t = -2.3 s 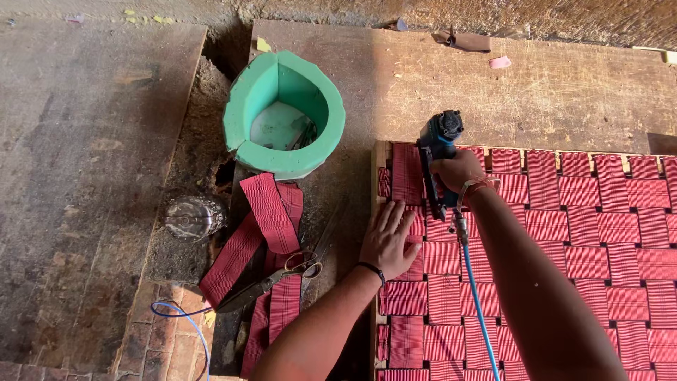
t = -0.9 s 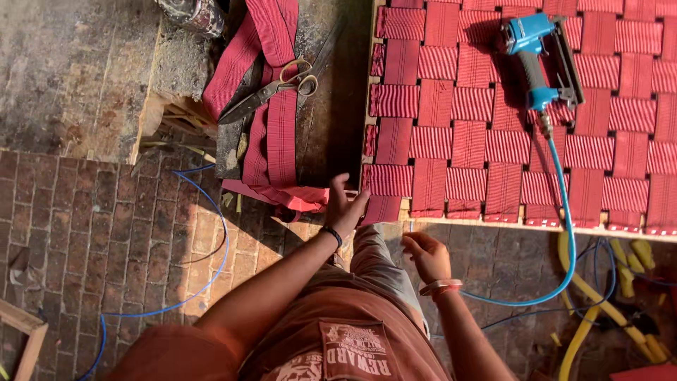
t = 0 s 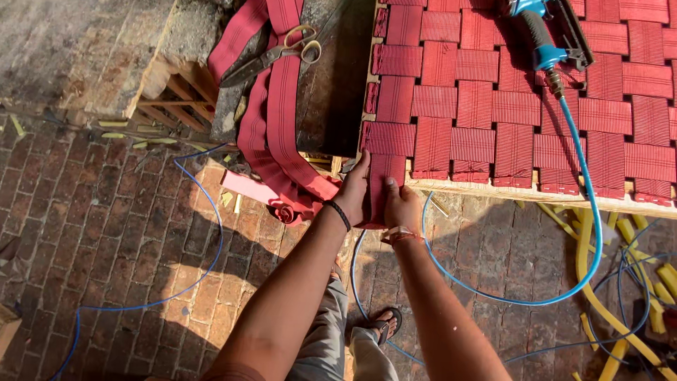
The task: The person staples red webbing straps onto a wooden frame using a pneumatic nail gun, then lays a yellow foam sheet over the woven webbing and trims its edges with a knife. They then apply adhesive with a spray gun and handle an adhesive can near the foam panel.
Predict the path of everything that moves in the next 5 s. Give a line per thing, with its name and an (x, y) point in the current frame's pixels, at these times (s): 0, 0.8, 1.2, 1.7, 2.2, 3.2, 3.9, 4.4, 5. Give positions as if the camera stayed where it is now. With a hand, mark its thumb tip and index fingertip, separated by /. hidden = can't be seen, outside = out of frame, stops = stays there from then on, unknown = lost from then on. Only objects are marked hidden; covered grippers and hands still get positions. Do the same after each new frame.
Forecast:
red webbing strap: (383, 199) (378, 201) (383, 175) (379, 192) (384, 188) (392, 180) (387, 177) (384, 192) (382, 194)
left hand: (368, 148)/(394, 166) (391, 164)/(393, 182) (391, 168)/(389, 181) (385, 194)/(381, 210) (396, 208)/(399, 206) (404, 185)/(403, 190) (392, 177)/(396, 200) (387, 201)/(391, 221) (392, 196)/(397, 200)
right hand: (389, 174)/(386, 194) (370, 216)/(376, 226) (403, 178)/(416, 129) (408, 182)/(419, 135) (398, 169)/(386, 184) (387, 215)/(389, 219) (401, 164)/(391, 114) (398, 182)/(392, 121) (481, 109)/(502, 70)

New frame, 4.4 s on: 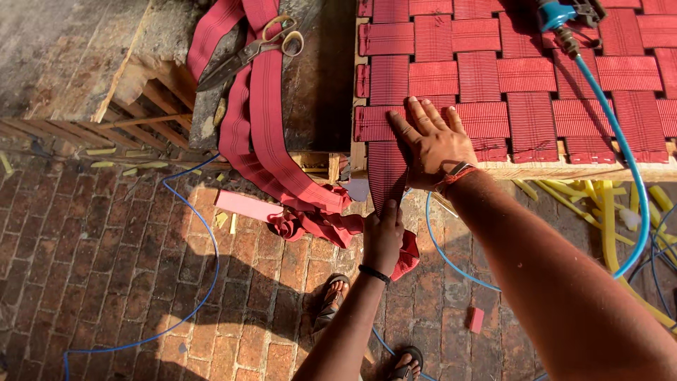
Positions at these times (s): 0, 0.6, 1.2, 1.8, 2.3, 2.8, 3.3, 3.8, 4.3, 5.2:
blue pneumatic nail gun: (563, 10) (563, 10) (499, 109) (442, 230) (424, 219) (405, 214) (485, 236) (625, 70) (633, 13) (633, 13)
red webbing strap: (387, 190) (387, 184) (390, 206) (398, 200) (400, 200) (400, 193) (393, 191) (378, 156) stops
left hand: (392, 200)/(398, 222) (397, 196)/(403, 200) (400, 222)/(401, 235) (407, 214)/(408, 218) (412, 213)/(415, 221) (409, 215)/(410, 222) (413, 202)/(413, 212) (366, 149)/(366, 146) (424, 116)/(403, 54) (434, 127)/(416, 54)
right hand: (402, 177)/(390, 108) (487, 89)/(506, 43) (496, 151)/(520, 126) (435, 257)/(437, 262) (421, 247)/(423, 244) (401, 246)/(412, 256) (465, 264)/(477, 263) (595, 118)/(571, 74) (475, 90)/(483, 24) (444, 125)/(434, 52)

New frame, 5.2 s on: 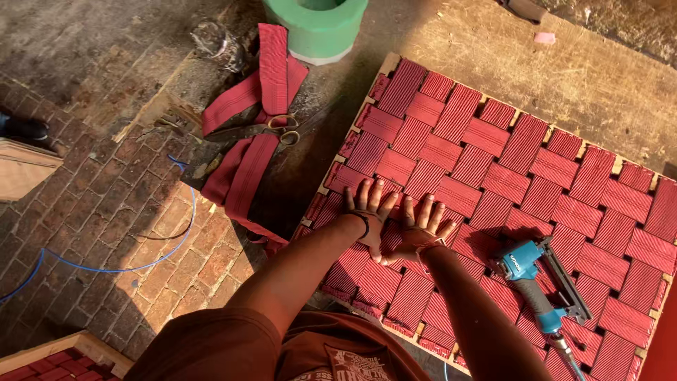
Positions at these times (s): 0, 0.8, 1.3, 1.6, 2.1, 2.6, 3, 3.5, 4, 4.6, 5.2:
blue pneumatic nail gun: (540, 286) (540, 286) (540, 286) (540, 286) (540, 286) (540, 286) (540, 286) (540, 286) (540, 286) (540, 265) (376, 376)
brass-handled scissors: (254, 129) (266, 141) (268, 168) (293, 256) (350, 307) (383, 313) (337, 292) (323, 281) (401, 222) (421, 243) (421, 243)
red webbing strap: (302, 291) (302, 291) (302, 291) (302, 291) (297, 272) (304, 268) (304, 273) (304, 276) (275, 260) (290, 277) (251, 252)
left hand: (374, 263)/(394, 193) (269, 154)/(274, 137) (276, 167)/(283, 164) (299, 246)/(308, 239) (310, 253)/(313, 244) (316, 268)/(299, 279) (314, 271)/(298, 285) (315, 271)/(301, 283) (275, 258)/(265, 237) (289, 267)/(287, 244) (317, 267)/(307, 262)
right hand: (380, 267)/(409, 197) (369, 254)/(408, 214) (356, 256)/(382, 232) (343, 270)/(335, 254) (371, 320)/(378, 326) (407, 329)/(417, 324) (363, 304)/(367, 289) (353, 296)/(368, 286) (410, 243)/(421, 246) (507, 269)/(560, 247) (375, 366)/(394, 354)

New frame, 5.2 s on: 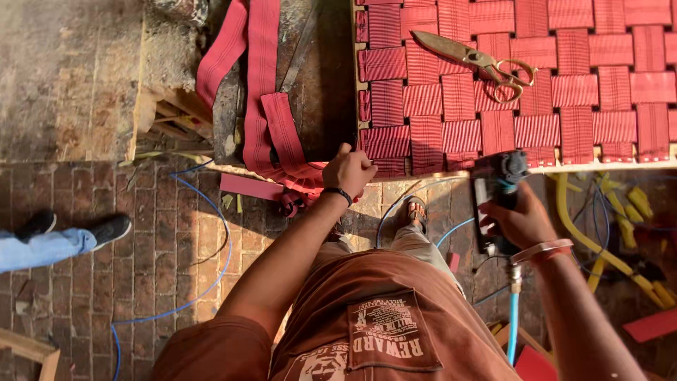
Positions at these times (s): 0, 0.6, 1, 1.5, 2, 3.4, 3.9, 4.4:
blue pneumatic nail gun: (499, 199) (427, 212) (420, 207) (403, 203) (398, 203) (675, 128) outside outside
brass-handled scissors: (476, 60) (476, 60) (476, 60) (476, 60) (476, 60) (476, 60) (459, 65) (445, 55)
red webbing strap: (315, 178) (315, 178) (314, 179) (343, 186) (280, 59) (277, 128) stops
left hand: (376, 168)/(364, 170) (388, 172)/(373, 171) (390, 173)/(375, 171) (369, 161)/(366, 161) (286, 44)/(295, 14) (398, 96)/(393, 61) (435, 98)/(436, 86) (450, 92)/(420, 63)
right hand: (483, 206)/(493, 189) (422, 213)/(431, 217) (420, 209)/(425, 214) (403, 210)/(409, 219) (396, 209)/(404, 217) (631, 164)/(644, 134) outside (542, 78)/(547, 58)

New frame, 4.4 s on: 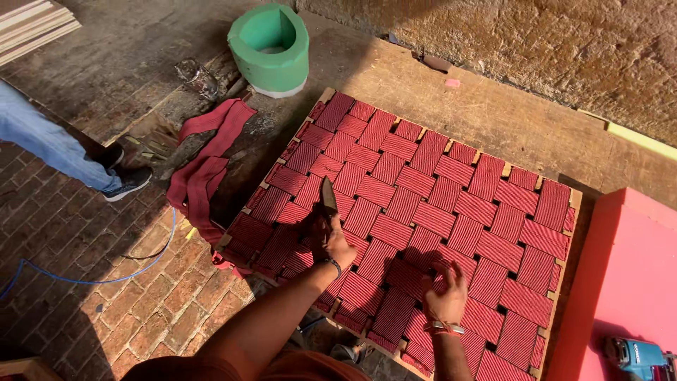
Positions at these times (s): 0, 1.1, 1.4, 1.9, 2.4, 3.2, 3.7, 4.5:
brass-handled scissors: (330, 214) (233, 155) (233, 155) (233, 155) (251, 154) (229, 167) stops
long folded red webbing strap: (224, 135) (218, 137) (224, 147) (206, 150) (222, 151) (218, 157) stops
glue-crusted metal spray gun: (199, 78) (199, 78) (199, 78) (199, 78) (199, 78) (208, 91) (129, 42) (424, 185)
thin dark blue air hose: (167, 246) (167, 246) (167, 246) (167, 246) (167, 246) outside (105, 138) (238, 319)
left hand: (352, 245)/(337, 212) (211, 151)/(203, 125) (213, 168)/(207, 150) (197, 176)/(198, 189) (224, 192)/(217, 175) (234, 120)/(220, 84) (170, 87)/(160, 39) (247, 299)/(263, 295)
right hand: (426, 278)/(436, 264) (260, 223)/(279, 198) (254, 234)/(276, 206) (236, 202)/(248, 180) (250, 179)/(262, 181) (216, 196)/(223, 191) (173, 175)/(201, 162) (397, 217)/(405, 219)

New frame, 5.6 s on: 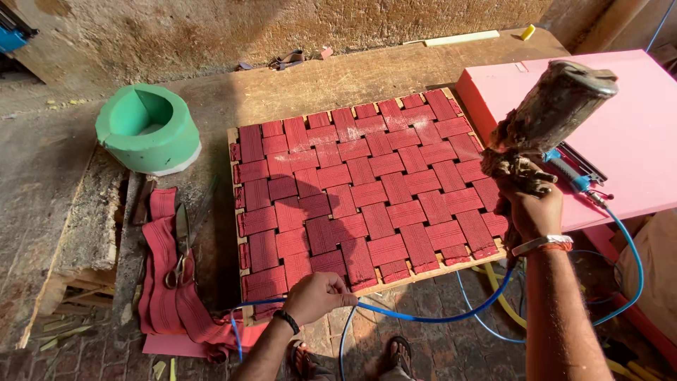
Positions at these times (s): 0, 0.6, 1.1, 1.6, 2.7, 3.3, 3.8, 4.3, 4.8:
glue-crusted metal spray gun: (545, 125) (567, 174) (536, 234) (425, 217) (491, 205) (516, 216) (560, 205) (589, 182) (613, 184)
thin dark blue air hose: (407, 316) (466, 341) outside outside (398, 380) outside (421, 365) (448, 351) (470, 342)
left hand: (356, 301)/(342, 301) (407, 319)/(386, 309) (378, 355)/(361, 334) (311, 357)/(298, 337) (359, 327)/(343, 305) (367, 325)/(352, 305) (370, 311)/(352, 293) (378, 300)/(362, 287) (404, 297)/(389, 284)
right hand: (501, 180)/(502, 175) (533, 230)/(536, 213) (506, 294)/(502, 278) (409, 284)/(404, 260) (462, 272)/(461, 257) (481, 279)/(482, 263) (505, 265)/(508, 248) (525, 237)/(529, 227) (551, 238)/(557, 224)

